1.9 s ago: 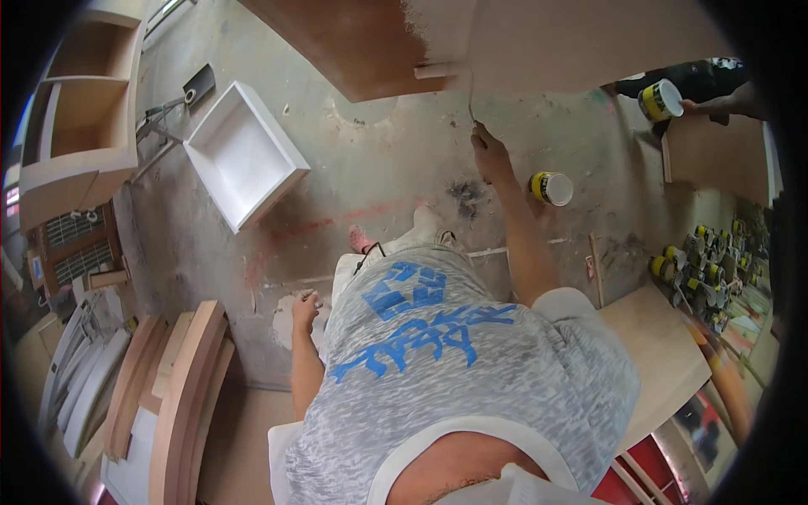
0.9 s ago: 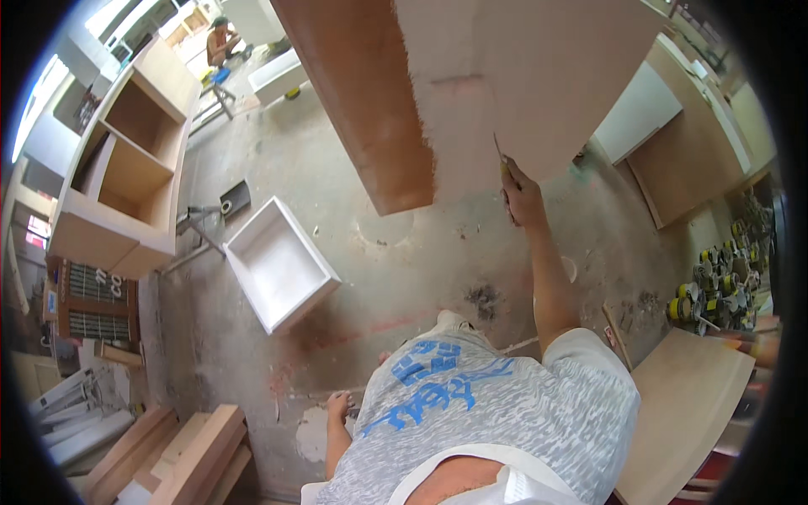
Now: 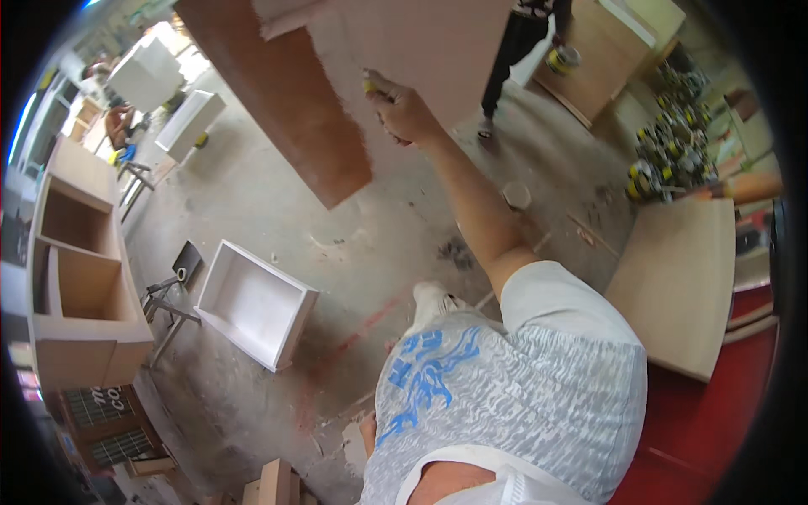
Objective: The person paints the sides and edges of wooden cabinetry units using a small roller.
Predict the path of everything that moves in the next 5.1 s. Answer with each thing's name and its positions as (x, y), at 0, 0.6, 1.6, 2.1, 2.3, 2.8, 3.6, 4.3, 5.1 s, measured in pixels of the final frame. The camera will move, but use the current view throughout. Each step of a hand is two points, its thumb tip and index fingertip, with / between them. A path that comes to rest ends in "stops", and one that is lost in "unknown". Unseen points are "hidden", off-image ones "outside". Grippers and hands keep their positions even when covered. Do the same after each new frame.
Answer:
small paint roller with yellow handle: (338, 53) (378, 177) (367, 79) outside (333, 32) (411, 113) (407, 115) (456, 140) (373, 106)
left hand: (376, 408)/(373, 405) (354, 398)/(353, 400) (329, 359)/(329, 359) (333, 342)/(333, 342) (330, 324)/(330, 325) (335, 332)/(336, 324) (364, 356)/(361, 359) (356, 320)/(354, 320) (363, 369)/(361, 369)
right hand: (371, 97)/(369, 75) (399, 202)/(395, 192) (391, 127)/(390, 110) (331, 54)/(335, 29) (360, 111)/(363, 97) (427, 168)/(432, 169) (427, 173)/(427, 167) (465, 200)/(469, 197) (387, 148)/(382, 136)

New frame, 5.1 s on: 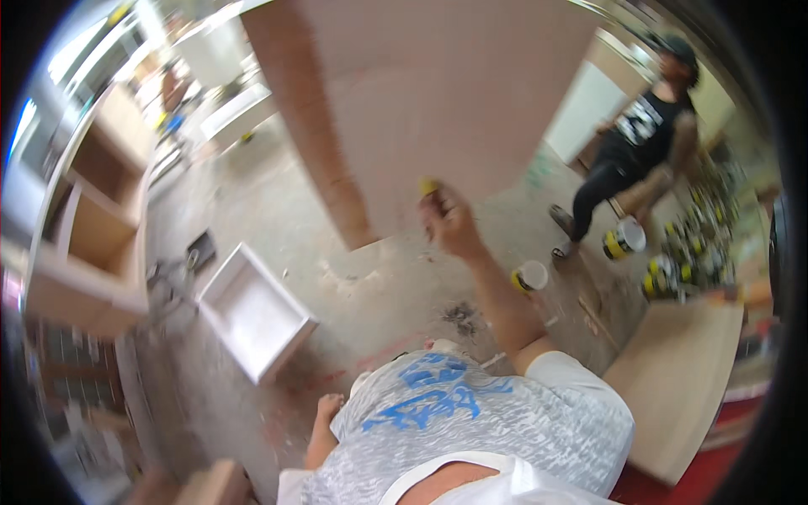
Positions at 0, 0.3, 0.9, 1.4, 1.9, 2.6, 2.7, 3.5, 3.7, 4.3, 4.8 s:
small paint roller with yellow handle: (420, 158) (377, 77) (371, 102) (368, 112) (382, 209) (368, 256) (367, 258) (319, 127) (307, 96) (361, 245) (385, 254)
left hand: (345, 399)/(343, 398) (339, 407)/(341, 412) (320, 411)/(321, 414) (318, 402)/(317, 402) (303, 428)/(303, 430) (329, 432)/(327, 433) (331, 436)/(329, 437) (306, 422)/(307, 421) (311, 422)/(312, 420) (316, 451)/(316, 452) (332, 440)/(329, 440)
right hand: (424, 204)/(421, 190) (382, 108)/(379, 100) (380, 163)/(389, 143) (372, 172)/(381, 150) (394, 262)/(398, 247) (374, 278)/(377, 271) (371, 278)/(374, 270) (320, 193)/(334, 162) (304, 145)/(320, 114) (367, 281)/(372, 267) (388, 276)/(390, 268)

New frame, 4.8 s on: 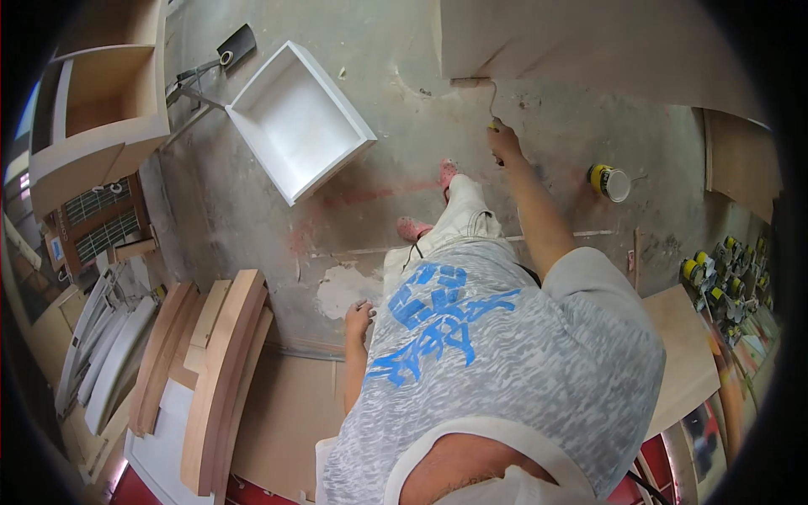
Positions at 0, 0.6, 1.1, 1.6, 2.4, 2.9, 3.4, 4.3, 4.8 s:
small paint roller with yellow handle: (491, 101) (533, 63) hidden hidden (537, 89) (495, 102) (567, 75) (692, 67) (549, 98)
left hand: (370, 302)/(365, 297) (354, 251)/(355, 249) (373, 258)/(374, 256) (364, 263)/(365, 264) (359, 279)/(356, 276) (376, 273)/(373, 269) (369, 250)/(369, 243) outside (470, 313)/(465, 281)
right hand: (488, 129)/(491, 118) (523, 143)/(534, 118) unknown

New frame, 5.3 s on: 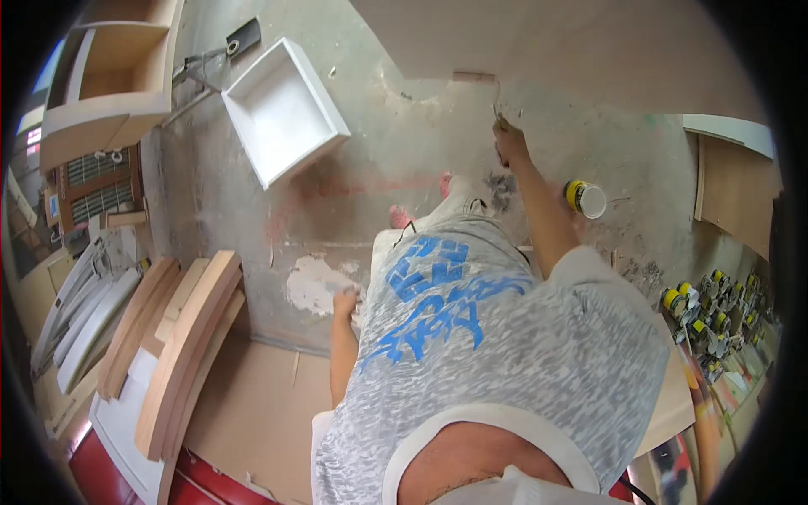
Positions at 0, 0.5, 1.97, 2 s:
small paint roller with yellow handle: (495, 97) (578, 27) (512, 93) (513, 93)
left hand: (358, 290)/(353, 287) (345, 233)/(343, 232) stops
right hand: (497, 127)/(498, 120) (571, 107)/(582, 87) (514, 122)/(512, 121) (514, 120)/(513, 120)

